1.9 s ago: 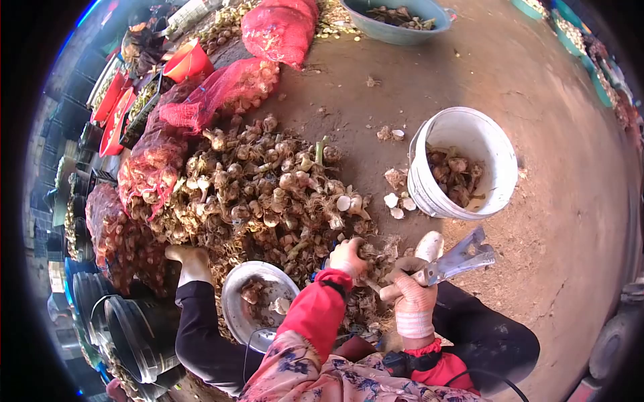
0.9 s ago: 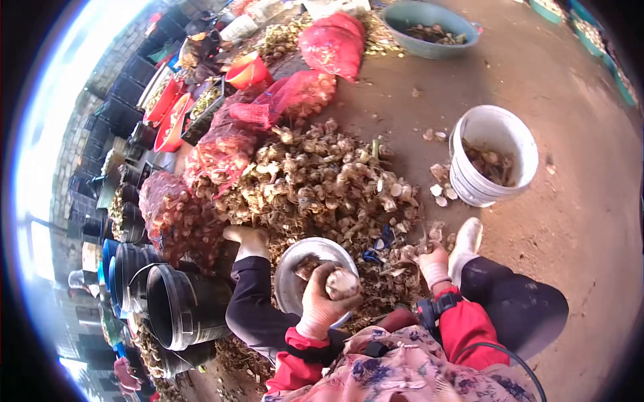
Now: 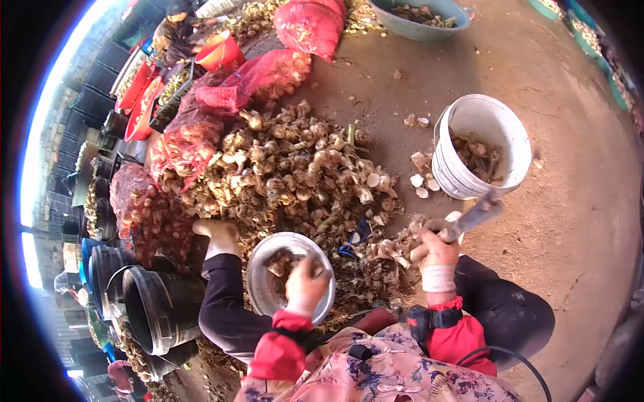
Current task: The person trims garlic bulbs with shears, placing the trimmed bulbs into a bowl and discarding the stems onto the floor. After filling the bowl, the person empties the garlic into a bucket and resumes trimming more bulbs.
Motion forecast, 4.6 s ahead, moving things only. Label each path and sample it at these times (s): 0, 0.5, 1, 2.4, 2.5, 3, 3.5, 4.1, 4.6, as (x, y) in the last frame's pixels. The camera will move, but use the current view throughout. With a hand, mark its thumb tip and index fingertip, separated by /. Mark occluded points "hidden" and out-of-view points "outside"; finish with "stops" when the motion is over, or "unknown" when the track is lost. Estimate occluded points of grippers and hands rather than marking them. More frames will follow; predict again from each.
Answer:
metal garlic shears: (471, 218) (462, 212) (336, 284) (382, 250) (384, 236) (409, 218) (326, 287) (378, 255) (355, 261)
garlic bulb: (313, 269) (314, 248) hidden hidden hidden hidden hidden hidden hidden
garlic bulb: hidden (386, 240) (322, 269) (296, 277) (311, 276) hidden hidden hidden hidden
garlic bulb: hidden hidden hidden hidden hidden (350, 214) (327, 267) (309, 278) (314, 275)
left hand: (330, 269)/(317, 255) (390, 244)/(380, 238) (341, 292)/(319, 259) (302, 278)/(283, 263) (315, 250)/(303, 241) (350, 222)/(344, 207) (344, 292)/(320, 257) (328, 294)/(304, 262) (310, 285)/(314, 269)
right hand: (420, 232)/(428, 227) (418, 223)/(422, 220) (353, 288)/(350, 279) (372, 269)/(373, 263) (366, 261)/(370, 254) (375, 235)/(379, 227) (351, 289)/(347, 278) (373, 260)/(376, 253) (366, 273)/(362, 265)

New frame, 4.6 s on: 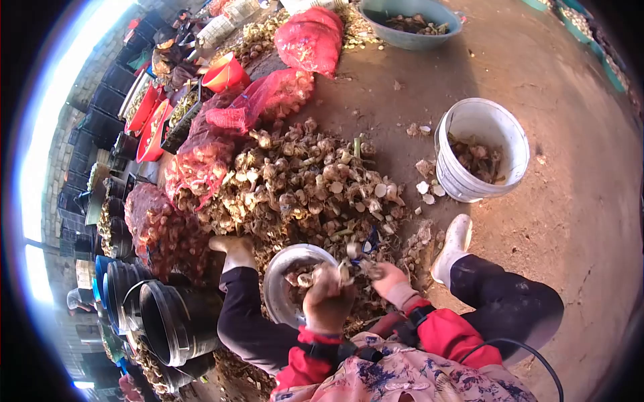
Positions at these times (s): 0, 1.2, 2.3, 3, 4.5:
metal garlic shears: (366, 267) (365, 264) (348, 283) (419, 232) hidden
garlic bulb: hidden (335, 267) (304, 275) hidden hidden
left hand: (322, 287)/(326, 273) (355, 285)/(330, 254) (313, 301)/(308, 263) (365, 218)/(365, 216) (357, 292)/(332, 272)
right hand: (377, 278)/(374, 271) (358, 280)/(356, 265) (352, 289)/(354, 281) (394, 252)/(397, 248) (394, 277)/(395, 274)

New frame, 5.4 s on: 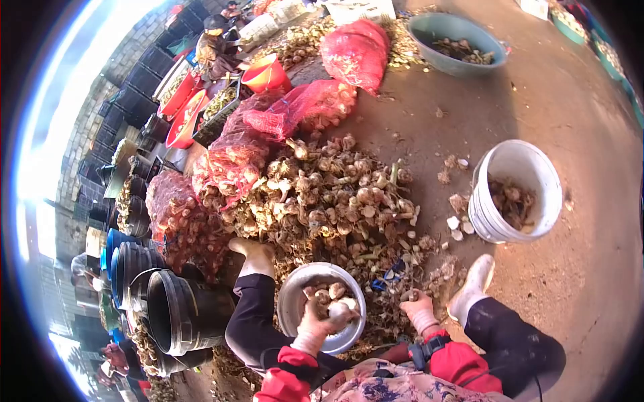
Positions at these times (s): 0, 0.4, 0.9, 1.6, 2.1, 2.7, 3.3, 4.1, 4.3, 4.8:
metal garlic shears: (412, 286) (402, 279) (427, 263) (360, 321) (371, 314) (383, 306) (407, 283) (398, 276) (415, 272) (393, 311)
garlic bulb: hidden hidden (382, 281) (366, 306) (360, 330) (335, 312) hidden hidden hidden hidden
garlic bulb: hidden hidden hidden hidden hidden hidden hidden (353, 273) (377, 287) (356, 316)
left hand: (342, 316)/(319, 297) (320, 223)/(325, 209) (388, 304)/(372, 266) (377, 328)/(362, 292) (381, 342)/(357, 314) (347, 322)/(345, 301) (357, 295)/(347, 280) (348, 264)/(353, 266) (352, 290)/(374, 289) (365, 332)/(358, 303)
right hand: (400, 304)/(403, 297) (390, 302)/(392, 295) (393, 291)/(390, 277) (387, 324)/(380, 314) (433, 293)/(433, 287) (393, 315)/(391, 308) (391, 307)/(395, 297) (376, 292)/(381, 276) (382, 292)/(385, 282) (387, 320)/(386, 309)

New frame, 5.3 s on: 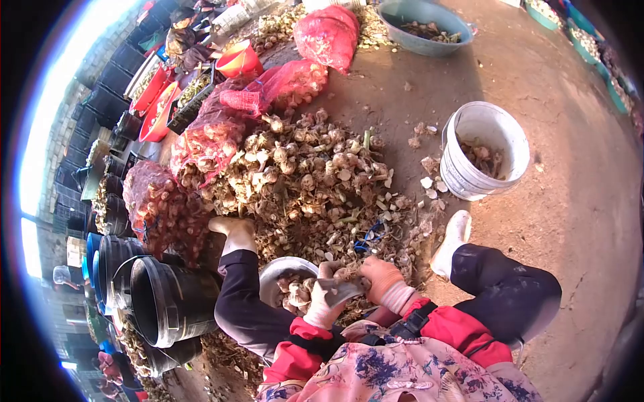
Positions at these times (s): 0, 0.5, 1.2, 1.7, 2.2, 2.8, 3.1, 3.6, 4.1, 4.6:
metal garlic shears: (344, 290) (330, 286) (347, 240) (359, 229) (378, 227) (409, 211) (388, 216) (324, 294) (333, 297) (376, 249)
garlic bulb: (347, 275) (292, 290) hidden hidden hidden hidden hidden hidden hidden hidden
garlic bulb: hidden hidden hidden (331, 224) (337, 233) (348, 225) (347, 246) (315, 281) (321, 286) (299, 293)
left hand: (362, 288)/(343, 268) (303, 294)/(291, 280) (267, 234)/(261, 227) (336, 234)/(326, 218) (321, 248)/(322, 247) (351, 233)/(343, 223) (356, 259)/(342, 233) (330, 299)/(310, 263) (344, 297)/(314, 274) (327, 303)/(295, 273)
right hand: (369, 283)/(363, 276) (341, 298)/(342, 286) (340, 270)/(342, 260) (346, 253)/(349, 246) (358, 250)/(361, 240) (377, 237)/(381, 229) (357, 248)/(358, 239) (346, 291)/(339, 282) (351, 295)/(345, 282) (374, 252)/(374, 252)

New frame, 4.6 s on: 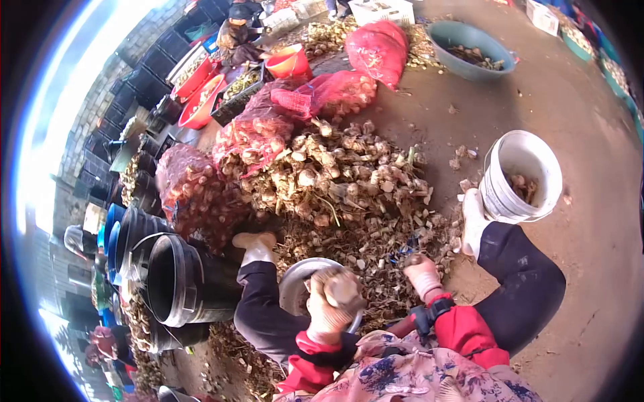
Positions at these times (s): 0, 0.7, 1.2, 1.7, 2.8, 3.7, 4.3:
metal garlic shears: (411, 260) (397, 261) (398, 245) (370, 263) hidden (405, 254) (393, 243)
garlic bulb: (341, 288) (323, 286) hidden hidden hidden hidden hidden
garlic bulb: hidden hidden hidden (361, 252) (361, 282) (321, 290) hidden
left hand: (366, 302)/(338, 269) (333, 295)/(323, 275) (335, 239)/(334, 233) (372, 267)/(358, 244) (380, 284)/(355, 267) (328, 289)/(308, 273) (336, 215)/(328, 212)
right hand: (408, 264)/(408, 264) (388, 287)/(390, 281) (382, 270)/(385, 265) (383, 268)/(382, 260) (416, 272)/(414, 273) (392, 276)/(395, 269) (380, 266)/(382, 263)

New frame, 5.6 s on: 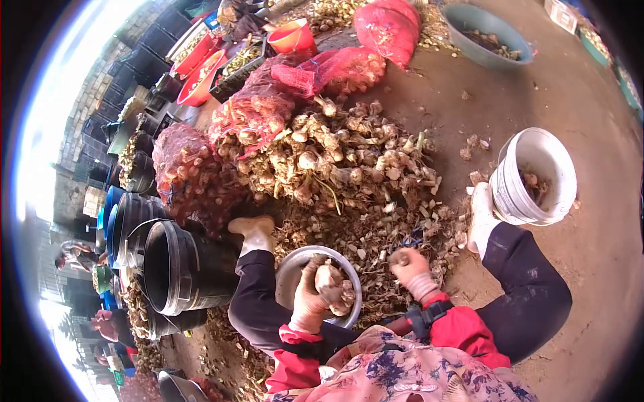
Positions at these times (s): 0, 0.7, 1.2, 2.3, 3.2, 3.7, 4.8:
metal garlic shears: (399, 259) (405, 249) (404, 240) (399, 258) (427, 233) (434, 230) (386, 266)
garlic bulb: (328, 278) (311, 284) hidden hidden hidden hidden hidden
garlic bulb: hidden hidden (350, 175) (328, 265) hidden hidden hidden
garlic bulb: hidden hidden hidden hidden hidden (391, 206) (331, 267)
left hand: (341, 293)/(324, 260) (318, 281)/(299, 258) (356, 183)/(353, 179) (345, 272)/(329, 250) (361, 223)/(364, 209) (398, 214)/(390, 199) (338, 279)/(327, 254)
right hand: (394, 264)/(394, 258) (392, 271)/(395, 265) (389, 262)/(392, 258) (394, 263)/(394, 258) (403, 256)/(408, 249) (406, 245)/(409, 241) (381, 274)/(381, 266)

